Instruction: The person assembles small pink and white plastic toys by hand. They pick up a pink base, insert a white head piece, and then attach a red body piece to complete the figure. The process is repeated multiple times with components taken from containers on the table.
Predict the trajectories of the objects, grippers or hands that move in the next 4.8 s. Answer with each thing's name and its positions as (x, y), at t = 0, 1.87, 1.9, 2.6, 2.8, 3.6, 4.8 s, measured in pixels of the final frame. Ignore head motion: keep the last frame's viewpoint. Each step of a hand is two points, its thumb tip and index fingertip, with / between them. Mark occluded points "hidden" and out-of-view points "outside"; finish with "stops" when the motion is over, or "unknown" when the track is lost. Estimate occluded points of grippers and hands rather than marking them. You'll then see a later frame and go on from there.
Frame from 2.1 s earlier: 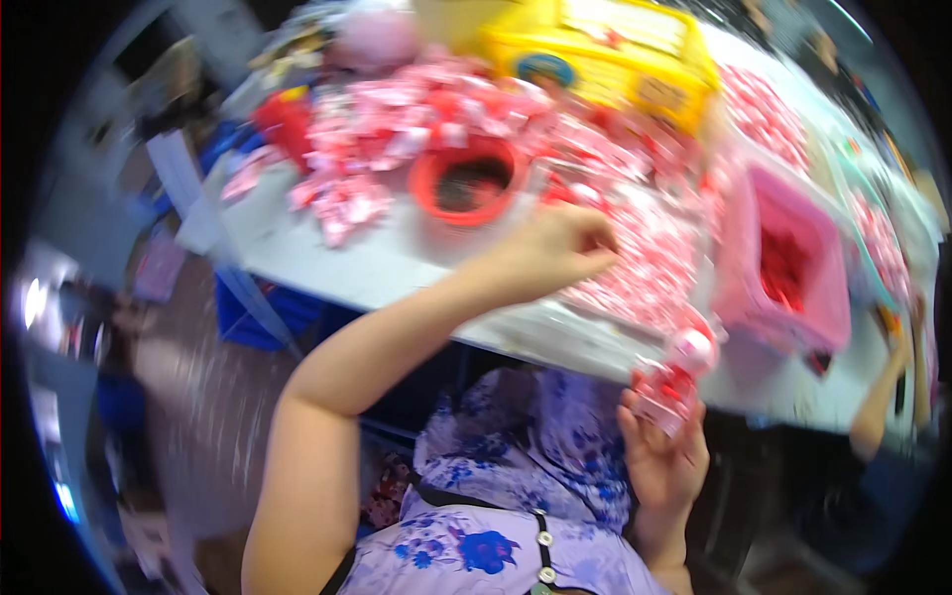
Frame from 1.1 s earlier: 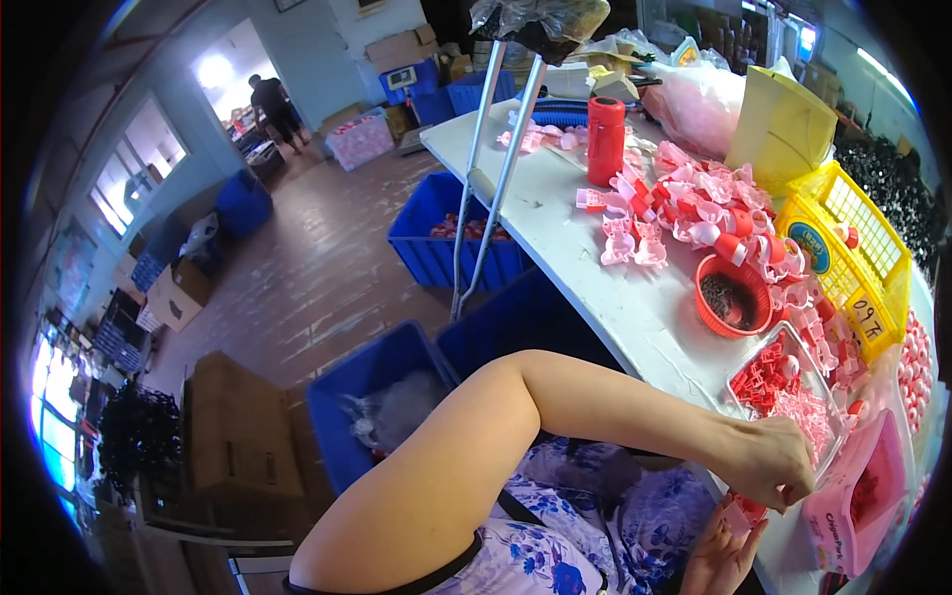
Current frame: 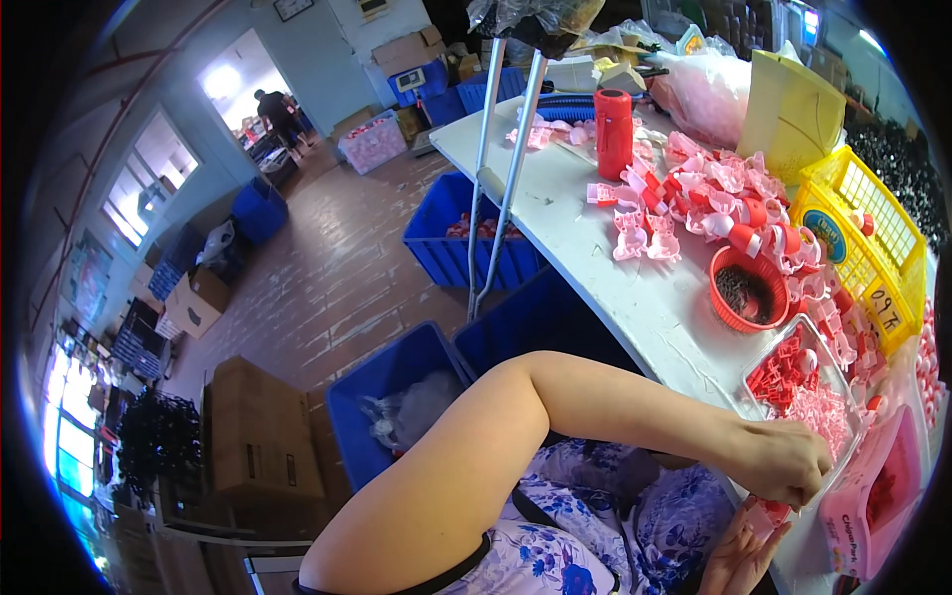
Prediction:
pig toy front half with face: (768, 515) (777, 454) (777, 453) (777, 454) (780, 457) (776, 460) (760, 484)
small pink toy arm: hidden hidden hidden (786, 473) (787, 475) (784, 482) (761, 514)
small pink toy arm: hidden hidden hidden hidden hidden (787, 454) (745, 463)
left hand: (786, 506)/(792, 503) (768, 471)/(793, 457) (764, 465)/(795, 450) (775, 452)/(790, 456) (786, 458)/(800, 457) (779, 451)/(794, 449) (741, 283)/(743, 278)
right hand: (792, 526)/(784, 496) (792, 485)/(782, 450) (792, 477)/(780, 443) (788, 483)/(773, 447) (789, 487)/(775, 451) (785, 492)/(767, 453) (766, 513)/(737, 469)

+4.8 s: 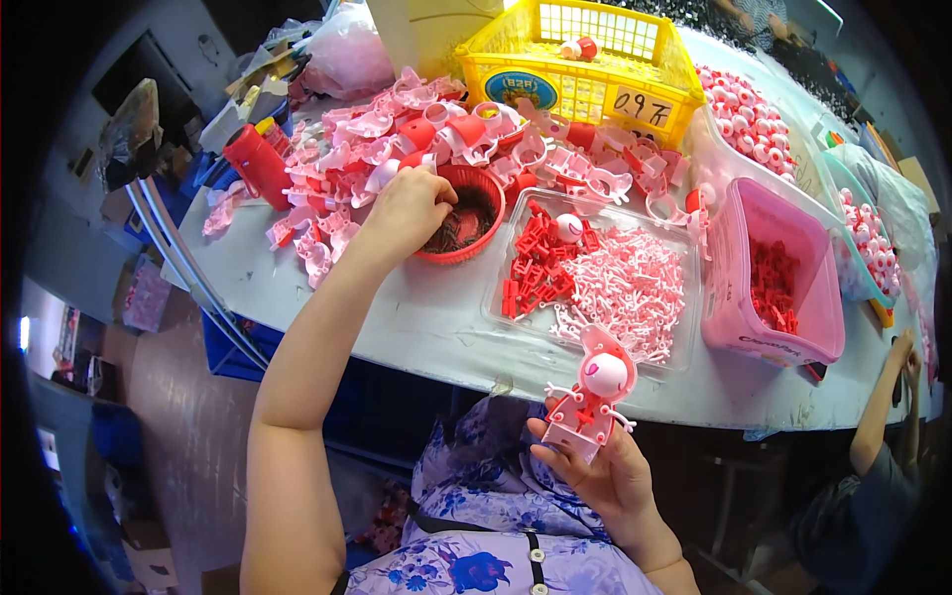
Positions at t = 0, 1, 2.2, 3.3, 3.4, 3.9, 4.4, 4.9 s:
pig toy front half with face: (593, 396) (583, 376) (587, 367) (594, 370) (586, 372) (574, 384) (568, 378) (519, 362)
pink and red pig toy back shell: hidden hidden hidden (344, 235) (371, 276) (398, 302) (401, 299) (451, 343)
small pink toy arm: (622, 421) (614, 403) (607, 394) (626, 389) (619, 392) (606, 406) (597, 403) (539, 391)
small pink toy arm: (558, 390) (548, 370) hidden (562, 361) (555, 363) (540, 374) (535, 368) (491, 348)
small dark metal spring: hidden (511, 228) (579, 393) (588, 383) (579, 386) (568, 402) (558, 396) hidden
left hand: (447, 208)/(448, 201) (492, 232)/(499, 227) (563, 405)/(591, 385) (318, 238)/(333, 228) (330, 243)/(359, 237) (387, 291)/(368, 275) (419, 314)/(398, 286) (458, 409)/(407, 326)
right hand: (618, 427)/(562, 393) (607, 414)/(551, 373) (601, 405)/(559, 363) (622, 397)/(568, 366) (614, 400)/(560, 368) (598, 418)/(547, 373) (587, 413)/(538, 371) (520, 406)/(503, 349)

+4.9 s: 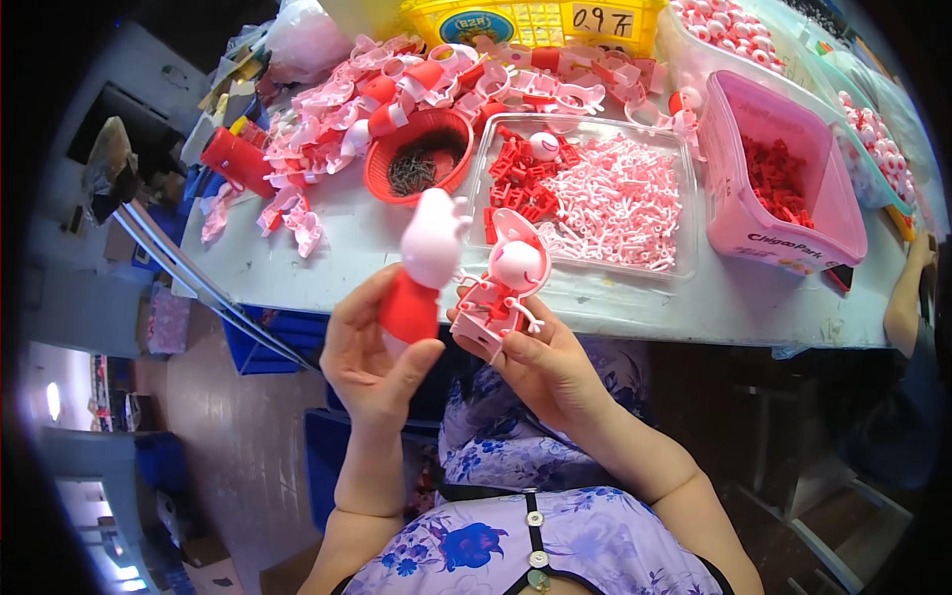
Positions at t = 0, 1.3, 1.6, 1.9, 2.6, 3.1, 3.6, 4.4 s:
pig toy front half with face: (501, 289) (473, 265) (468, 264) (487, 265) (508, 264) (533, 259) (553, 261) (513, 328)
pink and red pig toy back shell: (421, 277) (406, 252) (407, 250) (438, 253) (474, 255) (497, 251) (520, 253) (490, 310)
small pink toy arm: (528, 317) (453, 311) (450, 312) (464, 302) (497, 299) (520, 297) (539, 296) (493, 343)
left hand: (436, 344)/(376, 268) (409, 349)/(371, 250) (409, 346)/(373, 249) (423, 335)/(386, 252) (453, 327)/(426, 257) (485, 325)/(459, 252) (511, 315)/(489, 248) (501, 360)/(476, 290)
right hand: (505, 334)/(486, 279) (446, 339)/(458, 256) (441, 338)/(459, 255) (455, 324)/(465, 255) (480, 325)/(483, 258) (496, 321)/(497, 253) (514, 314)/(517, 246) (511, 361)/(508, 289)

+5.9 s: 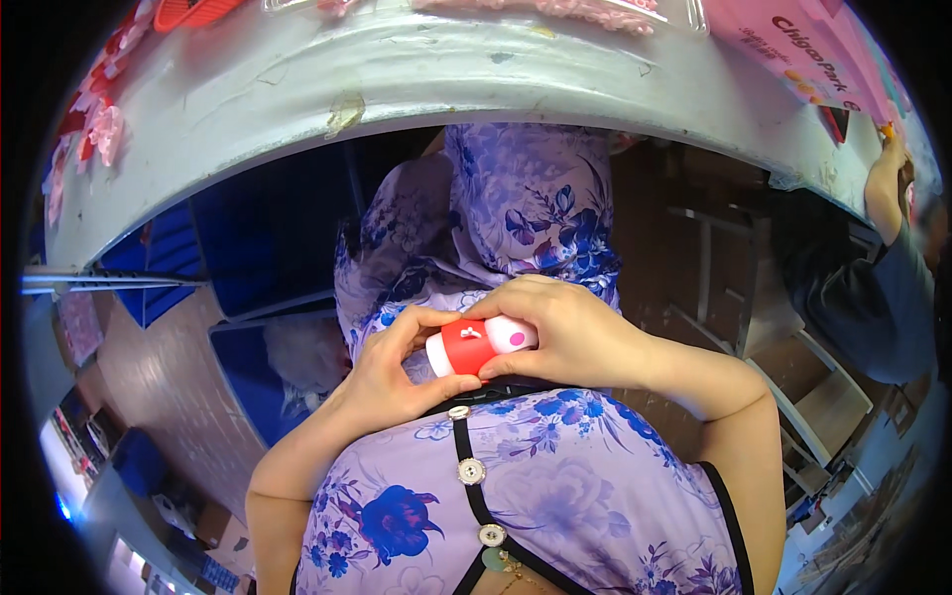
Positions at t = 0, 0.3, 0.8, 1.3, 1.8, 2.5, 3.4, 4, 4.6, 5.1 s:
pig toy front half with face: (485, 344) (483, 348) (504, 274) (534, 242) (532, 241) (538, 237) (532, 245) (501, 303) (484, 345) (482, 349)
small pink toy arm: (470, 333) (473, 341) (461, 267) (493, 236) (491, 235) (493, 235) (491, 248) hidden hidden hidden
small pink toy arm: hidden hidden (533, 305) (569, 261) (567, 259) (572, 259) hidden hidden hidden hidden
left hand: (475, 385)/(459, 323) (474, 392)/(454, 328) (476, 322)/(464, 273) (515, 282)/(513, 239) (525, 285)/(514, 240) (539, 304)/(523, 242) (529, 287)/(526, 242) (487, 347)/(491, 257) (465, 376)/(471, 307) (466, 378)/(467, 319)
right hand: (494, 373)/(480, 319) (491, 372)/(481, 326) (546, 234)/(509, 193) (585, 191)/(539, 170) (578, 192)/(536, 171) (543, 254)/(550, 161) (574, 201)/(535, 175) (485, 332)/(485, 281) (471, 357)/(478, 324) (479, 364)/(478, 332)

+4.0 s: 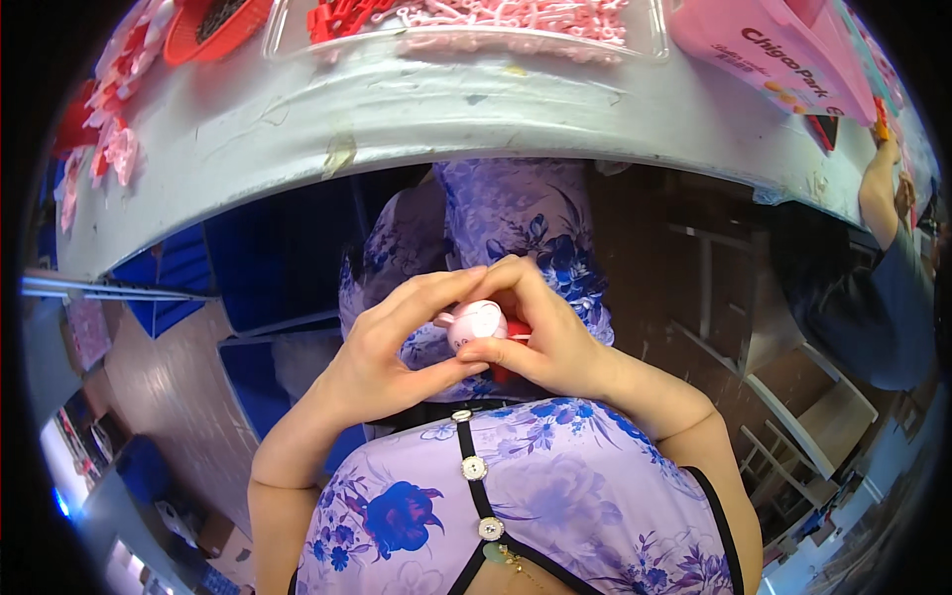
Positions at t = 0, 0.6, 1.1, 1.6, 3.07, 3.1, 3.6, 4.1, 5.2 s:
pig toy front half with face: (486, 326) (473, 365) (471, 369) (468, 355) (462, 321) (462, 318) (491, 184) (453, 161) hidden
small pink toy arm: hidden hidden hidden hidden hidden hidden (436, 216) (400, 227) hidden
small pink toy arm: hidden hidden hidden hidden (481, 299) (483, 295) (548, 172) (520, 134) hidden
left hand: (475, 367)/(476, 284) (455, 394)/(461, 330) (457, 396)/(458, 341) (442, 381)/(438, 332) (429, 311)/(436, 279) (430, 305)/(438, 275) (497, 266)/(474, 181) (499, 272)/(467, 138) unknown
right hand: (471, 353)/(471, 305) (460, 377)/(467, 345) (468, 383)/(467, 353) (486, 353)/(469, 287) (492, 345)/(483, 289) (493, 343)/(484, 287) (545, 229)/(508, 170) (532, 221)/(488, 137) (471, 248)/(458, 231)

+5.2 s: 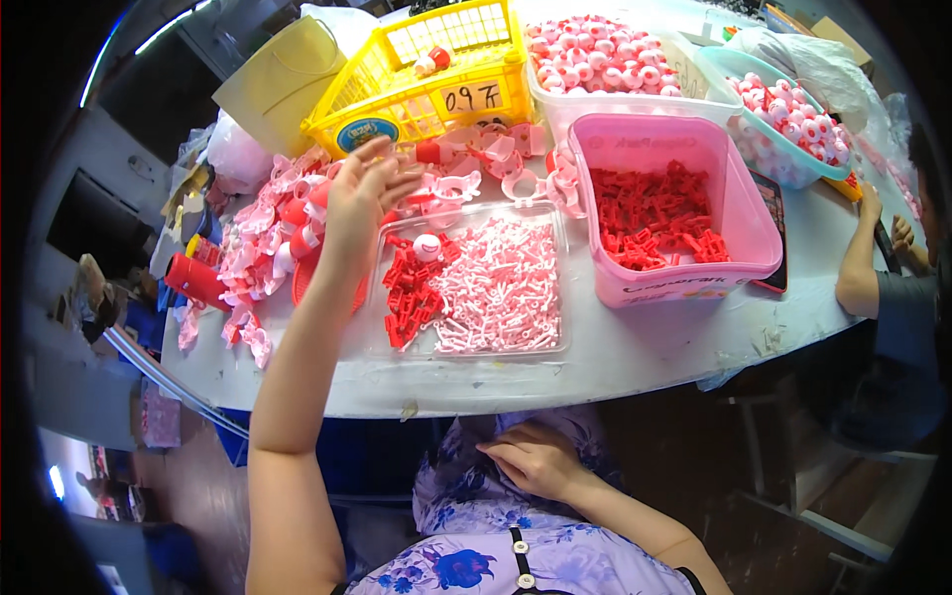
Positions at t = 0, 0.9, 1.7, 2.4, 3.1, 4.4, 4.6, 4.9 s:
pig toy front shell with face opening: hidden hidden (560, 387) (514, 394) (497, 372) (504, 377) (515, 368) (528, 367)
small red plastic lever: hidden hidden hidden (418, 275) (486, 393) (508, 399) (516, 390) (527, 382)
left hand: (387, 159)/(388, 142) (417, 228)/(413, 206) (434, 337)/(435, 319) (407, 278)/(415, 266) (470, 405)/(475, 392) (494, 406)/(498, 394) (491, 392)/(495, 372) (425, 295)/(428, 281)
right hand: (497, 459)/(487, 448) (494, 466)/(480, 456) (590, 398)/(548, 363) (536, 420)/(510, 371) (534, 394)/(499, 357) (537, 402)/(500, 367) (553, 394)/(508, 362) (565, 390)/(518, 359)

